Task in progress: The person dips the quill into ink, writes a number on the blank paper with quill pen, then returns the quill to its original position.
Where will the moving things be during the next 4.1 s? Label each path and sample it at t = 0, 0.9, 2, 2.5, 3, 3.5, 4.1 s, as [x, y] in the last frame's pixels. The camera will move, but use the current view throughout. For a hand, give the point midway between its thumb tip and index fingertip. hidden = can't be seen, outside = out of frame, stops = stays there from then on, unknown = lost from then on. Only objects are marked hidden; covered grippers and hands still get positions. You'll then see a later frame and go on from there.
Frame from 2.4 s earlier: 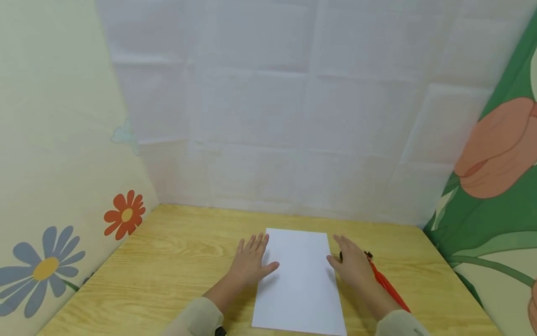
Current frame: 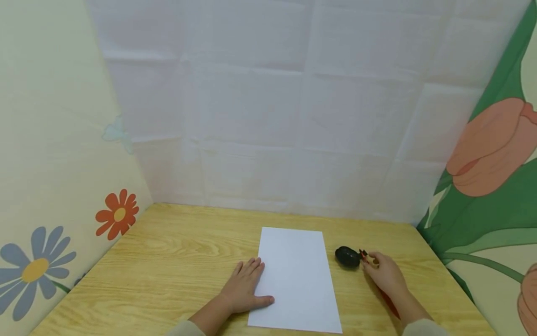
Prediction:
red feather quill pen: [385, 294] [382, 293] [381, 290] [375, 284] [370, 279] [361, 274] [350, 264]
right hand: [357, 259] [358, 262] [357, 259] [354, 250] [353, 243] [353, 241] [353, 238]

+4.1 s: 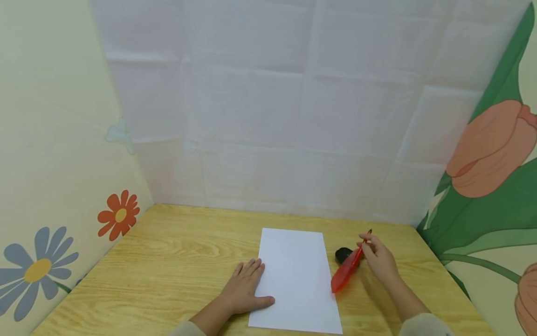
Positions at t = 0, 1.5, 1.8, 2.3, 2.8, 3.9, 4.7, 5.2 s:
red feather quill pen: [350, 264] [371, 233] [380, 225] [388, 241] [387, 252] [384, 256] stops
right hand: [353, 239] [360, 238] [358, 237] [355, 241] [351, 245] [346, 257] stops

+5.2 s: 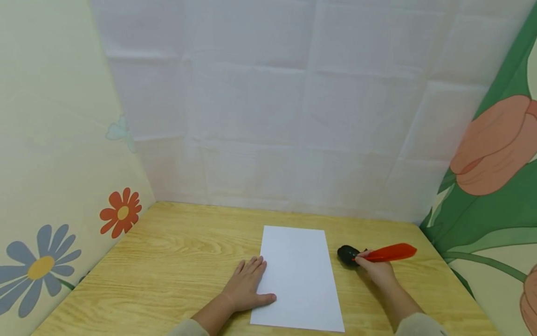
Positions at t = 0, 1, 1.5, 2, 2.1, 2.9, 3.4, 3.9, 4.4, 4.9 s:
red feather quill pen: [383, 255] [372, 244] [353, 238] [340, 240] [337, 240] [332, 237] [328, 239] stops
right hand: [348, 258] [334, 242] [317, 237] [307, 238] [305, 238] [302, 239] stops

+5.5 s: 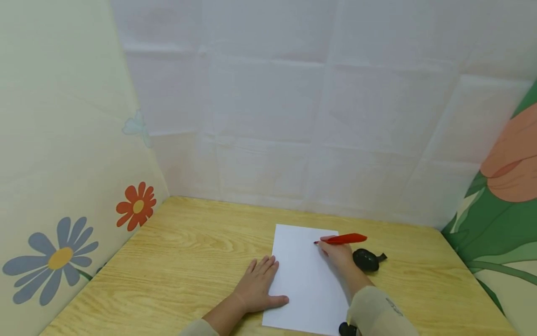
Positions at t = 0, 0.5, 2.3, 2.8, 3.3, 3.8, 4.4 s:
right hand: [311, 242] [311, 243] [305, 243] [304, 244] [303, 244] stops

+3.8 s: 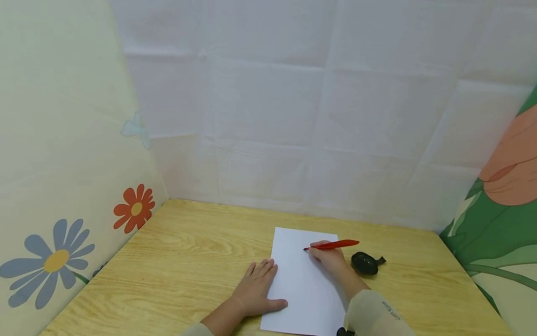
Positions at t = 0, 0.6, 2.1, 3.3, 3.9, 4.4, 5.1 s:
red feather quill pen: [331, 245] [330, 247] [328, 249] [326, 251] stops
right hand: [301, 248] [299, 249] [296, 254] [294, 257] [293, 258] stops

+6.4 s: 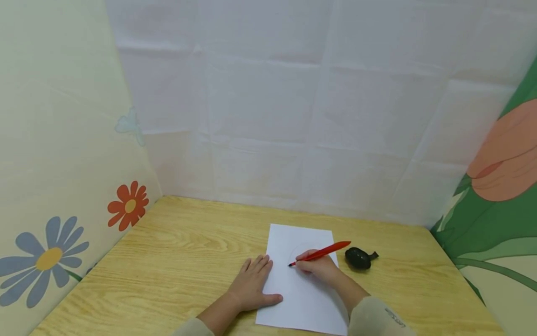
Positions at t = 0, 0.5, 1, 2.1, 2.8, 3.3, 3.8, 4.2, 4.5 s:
red feather quill pen: [320, 254] [319, 255] [320, 256] [321, 260] [321, 262] [322, 264] [323, 265] stops
right hand: [286, 262] [286, 264] [286, 266] [287, 270] [288, 272] [288, 275] [289, 277] stops

